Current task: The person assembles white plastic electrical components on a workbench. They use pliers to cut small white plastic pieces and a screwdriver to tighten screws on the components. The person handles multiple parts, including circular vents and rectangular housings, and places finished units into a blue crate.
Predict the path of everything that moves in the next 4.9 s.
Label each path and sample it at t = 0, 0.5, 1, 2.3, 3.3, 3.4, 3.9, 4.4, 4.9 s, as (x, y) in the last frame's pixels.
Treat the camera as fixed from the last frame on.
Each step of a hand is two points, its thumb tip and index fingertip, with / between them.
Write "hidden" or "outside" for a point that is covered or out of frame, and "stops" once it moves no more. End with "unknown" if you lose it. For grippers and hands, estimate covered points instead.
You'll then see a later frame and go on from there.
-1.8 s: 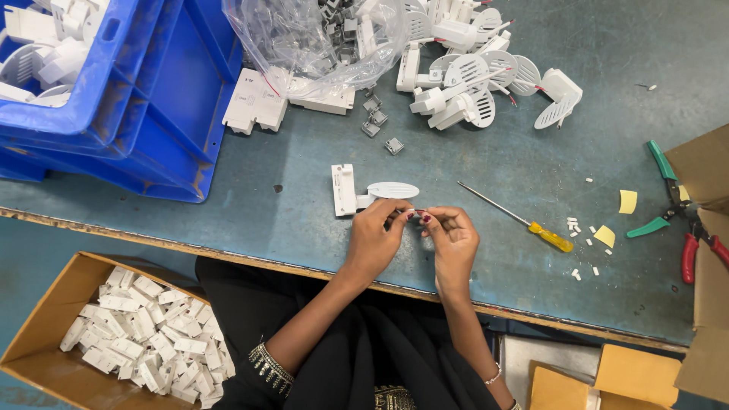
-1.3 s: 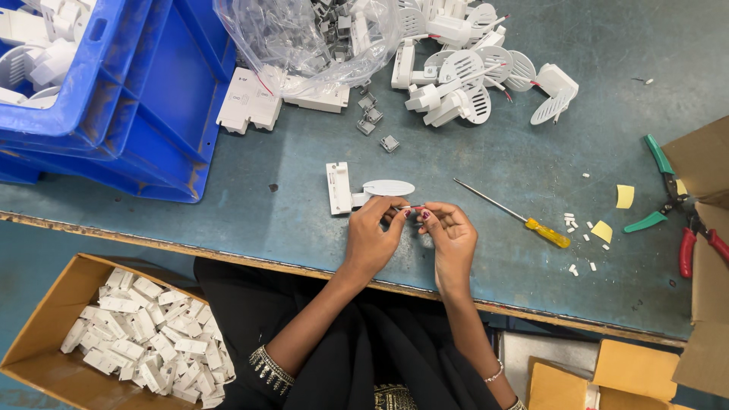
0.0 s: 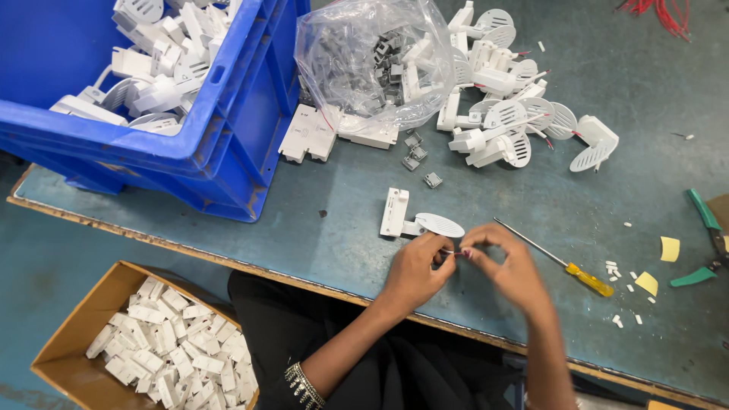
white track adapter with round vent plate: (412, 221) (413, 221) (417, 225) (420, 237) stops
white rectangular driver module: (368, 132) (363, 139) (480, 184) (502, 282) stops
yellow-handled screwdriver: (567, 266) (567, 266) (567, 266) (631, 261) (594, 297) (592, 297) (585, 288) (587, 282) (580, 276)
left hand: (455, 258)/(450, 251) (456, 257)/(453, 249) (457, 260)/(457, 254) (469, 271)/(468, 263) stops
right hand: (467, 254)/(465, 247) (378, 148)/(381, 126) (513, 174)/(506, 177) (648, 278)/(660, 274) outside/(636, 336) outside/(636, 334) (708, 305)/(619, 318) (693, 291)/(624, 318) (671, 282)/(616, 308)

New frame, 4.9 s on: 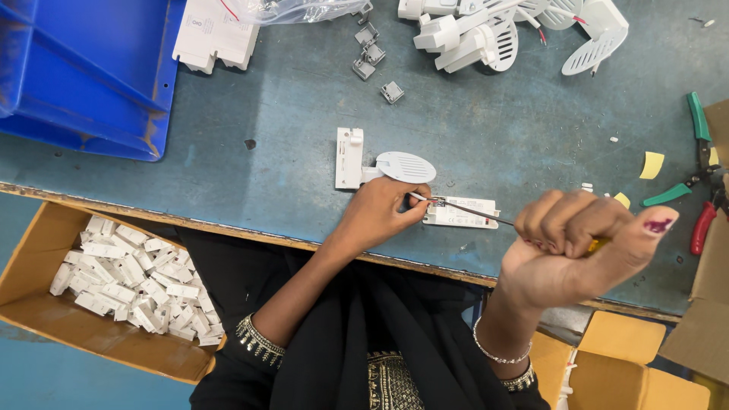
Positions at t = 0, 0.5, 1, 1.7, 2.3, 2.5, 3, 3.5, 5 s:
yellow-handled screwdriver: (544, 232) (541, 233) (536, 239) (552, 244) (535, 234) (534, 234) (528, 234) (529, 235) (519, 238)
right hand: (660, 236)/(581, 257) (663, 225)/(575, 259) (656, 223)/(568, 259) (683, 235)/(596, 267) (646, 204)/(572, 250) (643, 202)/(571, 253) (635, 207)/(564, 257) (633, 207)/(563, 256) (623, 213)/(557, 257)

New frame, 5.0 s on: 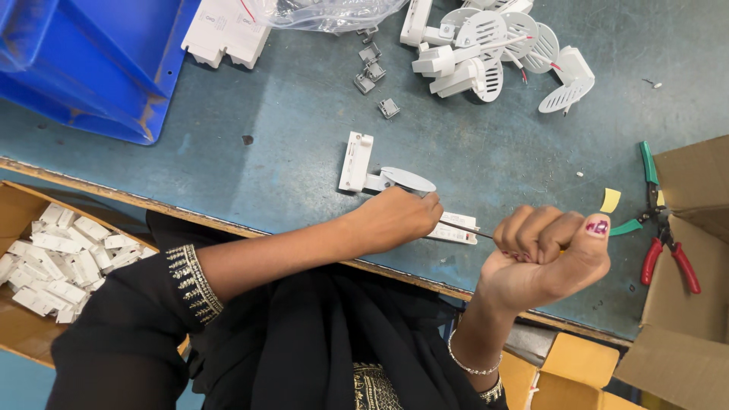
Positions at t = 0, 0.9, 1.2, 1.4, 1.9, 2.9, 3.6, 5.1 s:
yellow-handled screwdriver: (517, 244) (572, 230) (530, 204) (520, 213) stops
small grey terminal cover: (388, 108) (388, 108) (388, 108) (388, 108) (408, 124) (468, 219) (461, 214) (422, 211)
left hand: (420, 219)/(420, 213) (419, 223)/(420, 206) (407, 218)/(408, 208) (406, 220)/(407, 210) (407, 223)/(403, 216) (411, 214)/(410, 204) (408, 210)/(408, 202) (407, 207)/(408, 204)
right hand: (607, 226)/(546, 266) (667, 245)/(621, 246) (571, 206)/(570, 206) (499, 169)/(496, 166) (413, 122)/(405, 104) (461, 230)/(462, 206) (464, 228)/(466, 203) (431, 228)/(435, 203)

